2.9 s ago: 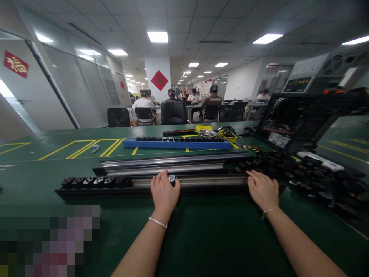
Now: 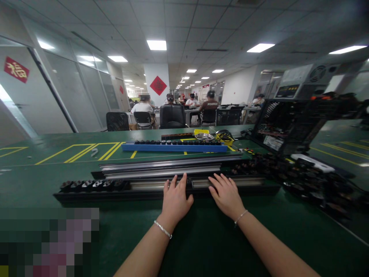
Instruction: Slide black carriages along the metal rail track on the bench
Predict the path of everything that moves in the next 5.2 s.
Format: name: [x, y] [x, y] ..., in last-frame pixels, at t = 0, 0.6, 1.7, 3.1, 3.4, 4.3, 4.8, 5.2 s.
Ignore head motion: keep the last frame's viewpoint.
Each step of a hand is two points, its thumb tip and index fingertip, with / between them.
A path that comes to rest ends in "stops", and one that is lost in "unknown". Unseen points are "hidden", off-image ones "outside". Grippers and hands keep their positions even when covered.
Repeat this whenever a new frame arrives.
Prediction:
black carriage block: [189, 184] [190, 182] [193, 183] [202, 182] [202, 182] [204, 182] [208, 182] [212, 181]
left hand: [190, 194]/[186, 174] [189, 192]/[190, 179] stops
right hand: [211, 187]/[209, 178] [188, 185]/[189, 176] [191, 183]/[191, 176] [200, 183]/[199, 177] [200, 183]/[199, 177] [202, 183]/[201, 177] [206, 182]/[205, 177] [210, 182]/[209, 177]

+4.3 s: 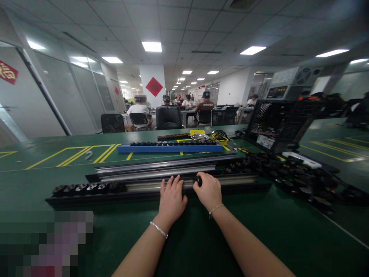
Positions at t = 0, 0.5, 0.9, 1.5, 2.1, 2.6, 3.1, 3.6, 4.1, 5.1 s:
black carriage block: [199, 182] [203, 181] [207, 180] [210, 180] [214, 179] [216, 179] [220, 179] [224, 178] [226, 178] [231, 177]
right hand: [197, 182]/[196, 177] [201, 182]/[200, 177] [205, 181]/[204, 177] [208, 181]/[207, 177] [213, 181]/[211, 177] [215, 180]/[213, 176] [218, 180]/[217, 175] [221, 179]/[220, 175] [224, 179]/[222, 175] [228, 179]/[226, 174]

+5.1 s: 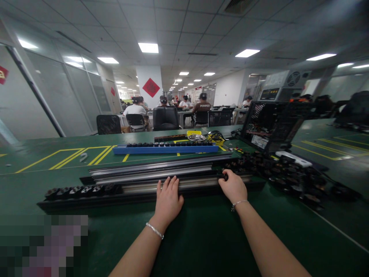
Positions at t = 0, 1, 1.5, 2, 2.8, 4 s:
black carriage block: [226, 177] [230, 178] [234, 178] [237, 178] [243, 178] [250, 178]
right hand: [224, 179]/[222, 174] [226, 180]/[227, 175] [229, 179]/[231, 176] [233, 179]/[234, 175] [238, 179]/[240, 175] [244, 178]/[248, 175]

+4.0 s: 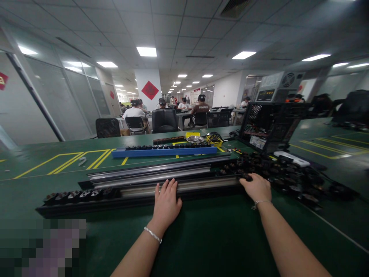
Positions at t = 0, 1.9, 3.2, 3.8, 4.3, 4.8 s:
black carriage block: [248, 178] [276, 183] hidden hidden hidden hidden
black carriage block: [114, 193] [114, 193] [121, 190] [122, 189] [123, 190] [127, 189]
right hand: [243, 179]/[246, 175] [266, 183]/[273, 181] [241, 178]/[240, 182] [239, 177]/[239, 179] stops

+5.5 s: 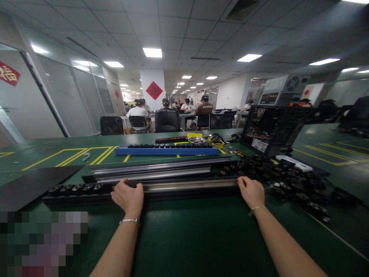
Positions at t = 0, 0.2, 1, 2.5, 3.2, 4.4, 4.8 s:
black carriage block: [131, 185] [133, 185] [136, 185] [146, 184] [154, 183] [159, 183] [163, 182]
left hand: [137, 184]/[127, 179] [138, 186]/[128, 185] [141, 184]/[135, 185] [151, 184]/[144, 184] [158, 184]/[152, 184] [163, 184]/[158, 188] [165, 185]/[160, 188]

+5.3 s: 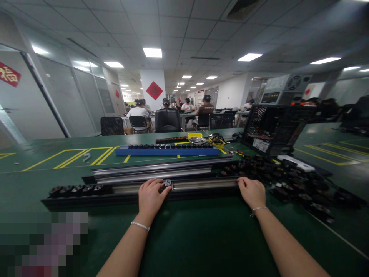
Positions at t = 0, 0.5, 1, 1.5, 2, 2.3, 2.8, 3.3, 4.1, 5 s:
black carriage block: [167, 184] [170, 184] [173, 185] [175, 185] [180, 184] [182, 185] [185, 184] [186, 183] [192, 183] [198, 183]
left hand: [169, 187]/[166, 187] [170, 186]/[167, 187] [173, 189]/[170, 186] [175, 190]/[173, 186] [179, 194]/[176, 185] [180, 195]/[178, 184] [182, 199]/[181, 183] stops
right hand: [242, 181]/[237, 182] [241, 181]/[237, 182] [242, 181]/[237, 182] [241, 181]/[237, 182] [239, 180]/[235, 182] [223, 181]/[220, 180] [195, 198]/[189, 186] [197, 198]/[189, 188] [205, 196]/[195, 188] [213, 194]/[202, 188]

